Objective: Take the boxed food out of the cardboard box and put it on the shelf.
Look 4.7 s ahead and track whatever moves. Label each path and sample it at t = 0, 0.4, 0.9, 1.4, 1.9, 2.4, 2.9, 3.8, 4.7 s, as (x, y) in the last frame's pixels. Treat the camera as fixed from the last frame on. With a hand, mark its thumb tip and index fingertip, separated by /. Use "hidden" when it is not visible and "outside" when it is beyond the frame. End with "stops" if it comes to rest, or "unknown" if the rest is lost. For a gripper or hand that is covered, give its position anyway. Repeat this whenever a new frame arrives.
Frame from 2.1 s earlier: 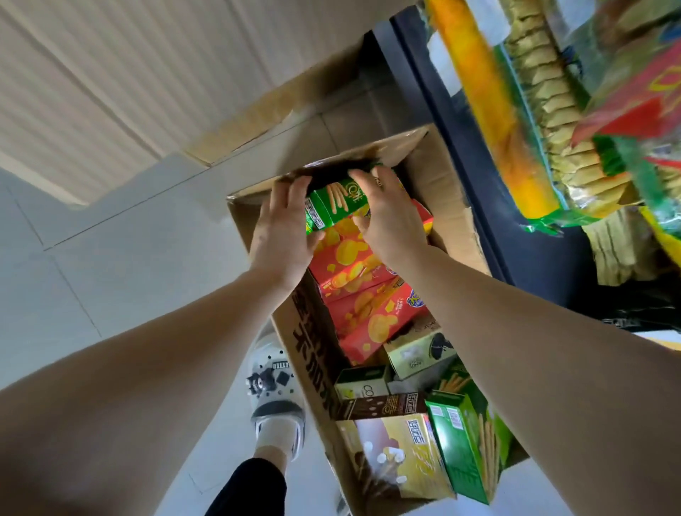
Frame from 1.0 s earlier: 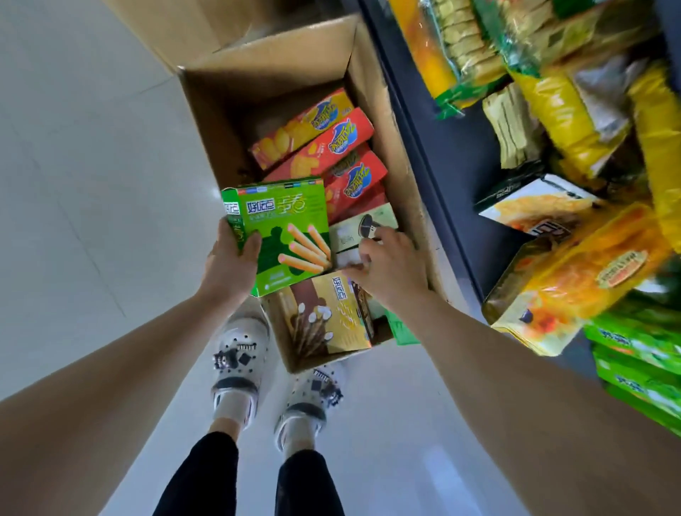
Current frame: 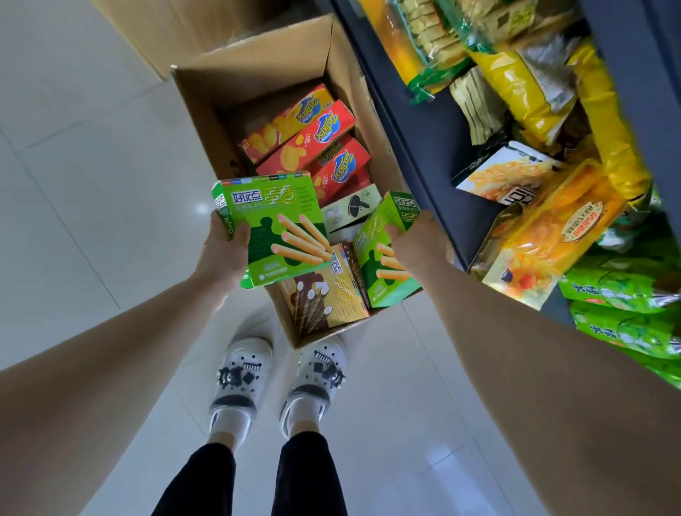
green egg roll box: (275, 229) (300, 255) hidden hidden hidden hidden hidden hidden hidden
green egg roll box: (387, 251) (440, 307) hidden hidden hidden hidden hidden hidden hidden
left hand: (242, 225)/(239, 214) (236, 230)/(233, 177) unknown
right hand: (389, 225)/(418, 222) (456, 310)/(491, 286) unknown

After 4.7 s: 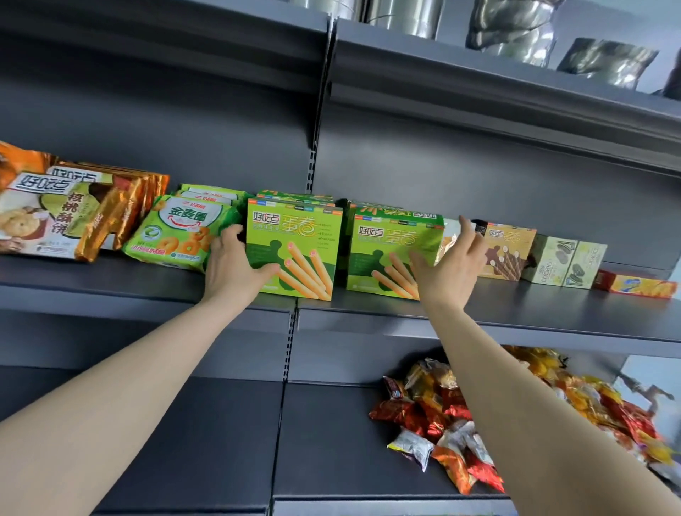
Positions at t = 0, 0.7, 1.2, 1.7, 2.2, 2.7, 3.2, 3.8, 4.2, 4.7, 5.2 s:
green egg roll box: (394, 253) (398, 254) (393, 246) (415, 248) (416, 250) (394, 251) (391, 253) (405, 243) (406, 245) (395, 250) (389, 247)
green egg roll box: (393, 239) (393, 239) (393, 239) (393, 239) (393, 239) (393, 239) (393, 239) (393, 239) (393, 239) (406, 238) (445, 256)
left hand: (279, 267)/(240, 228) (302, 278)/(287, 247) (365, 290)/(358, 259) (388, 279)/(364, 249) (384, 281)/(361, 247) (357, 276)/(335, 248) (360, 273)/(336, 246) (379, 261)/(354, 247) (380, 263)/(353, 250) (369, 273)/(340, 261) (361, 262)/(339, 242)
right hand: (413, 253)/(457, 222) (415, 252)/(400, 267) (411, 263)/(417, 253) (437, 270)/(427, 258) (423, 268)/(423, 265) (411, 271)/(418, 280) (409, 275)/(421, 267) (453, 218)/(436, 221) (444, 238)/(436, 218) (442, 221)/(449, 204) (496, 234)/(494, 221)

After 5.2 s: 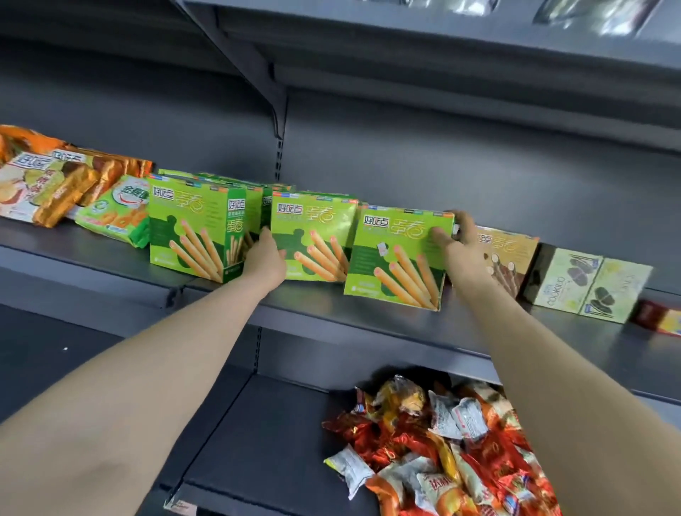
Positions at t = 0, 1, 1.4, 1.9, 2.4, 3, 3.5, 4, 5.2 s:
green egg roll box: (313, 237) (310, 200) stops
green egg roll box: (398, 256) (300, 245) (290, 245) stops
left hand: (279, 251)/(263, 228) (269, 272)/(258, 240) (236, 287)/(241, 259) outside/(21, 390) outside outside outside outside outside
right hand: (436, 232)/(440, 217) (325, 255)/(367, 233) (290, 292)/(305, 271) (109, 423)/(121, 385) outside outside outside outside outside

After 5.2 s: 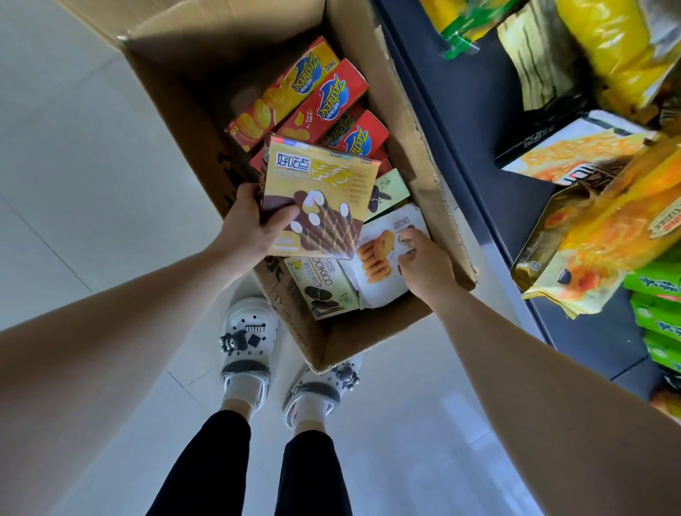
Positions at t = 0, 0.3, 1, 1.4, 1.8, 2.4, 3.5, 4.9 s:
gold and brown egg roll box: (317, 199) (277, 148) (284, 176) (240, 223) hidden hidden hidden hidden
white cookie packet: (385, 256) (383, 255) (368, 286) (473, 293) hidden hidden hidden hidden
left hand: (298, 204)/(274, 193) (269, 160)/(241, 159) (270, 187)/(236, 178) (207, 273)/(167, 230) unknown
right hand: (404, 252)/(401, 231) (377, 252)/(366, 222) (396, 276)/(391, 257) (528, 300)/(546, 289) unknown

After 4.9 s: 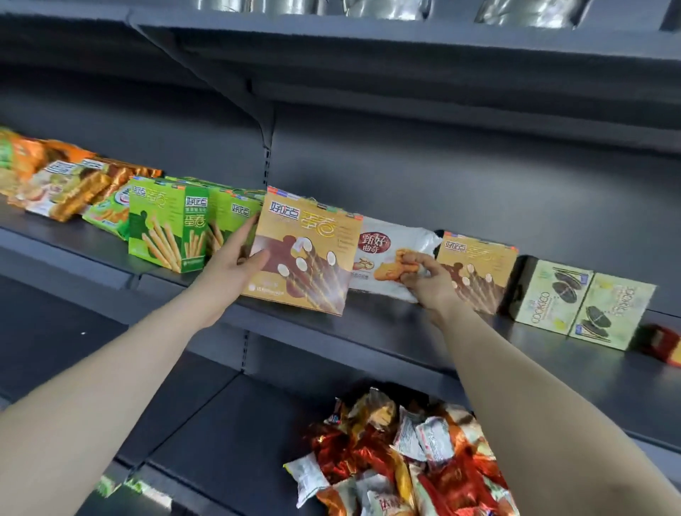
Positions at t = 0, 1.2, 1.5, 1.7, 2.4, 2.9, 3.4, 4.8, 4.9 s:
gold and brown egg roll box: (303, 252) (408, 270) (484, 250) (482, 274) (472, 275) (472, 275) (472, 275) hidden hidden
white cookie packet: (389, 259) (385, 279) (384, 284) (384, 284) (371, 280) (379, 256) (381, 258) hidden hidden
left hand: (267, 252)/(262, 210) (382, 270)/(377, 238) (395, 277)/(394, 251) (381, 269)/(382, 265) (357, 276)/(342, 259) (341, 283)/(345, 251) (360, 269)/(361, 250) outside outside
right hand: (404, 282)/(403, 265) (447, 270)/(442, 274) (522, 256)/(522, 263) (511, 267)/(516, 267) (402, 279)/(410, 279) (407, 287)/(394, 272) (413, 278)/(405, 264) outside outside

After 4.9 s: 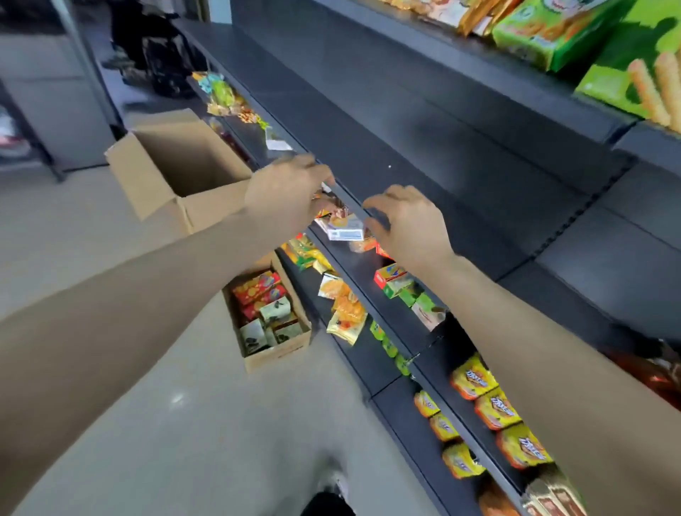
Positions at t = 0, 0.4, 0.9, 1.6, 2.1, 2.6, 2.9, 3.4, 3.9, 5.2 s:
pale green Cookico box: (276, 311) (276, 311) (276, 311) (276, 311) (274, 310) (277, 318) (281, 322) (274, 281) (277, 239) outside
pale green Cookico box: (253, 336) (253, 336) (253, 336) (253, 336) (253, 336) (257, 335) (257, 337) (243, 294) (226, 238) (482, 191)
left hand: (324, 198)/(327, 179) (264, 209)/(266, 202) (242, 251)/(244, 246) (253, 329)/(253, 319) (254, 318)/(254, 305) (257, 327)/(260, 316) (258, 332)/(259, 321) (239, 290)/(227, 295) (218, 237)/(205, 246) (475, 162)/(468, 152)
right hand: (374, 220)/(369, 209) (298, 226)/(293, 217) (283, 254)/(278, 244) (279, 321)/(277, 313) (282, 307)/(274, 298) (275, 311)/(282, 307) (279, 314)/(285, 313) (273, 279)/(275, 278) (280, 237)/(289, 236) (663, 375)/outside

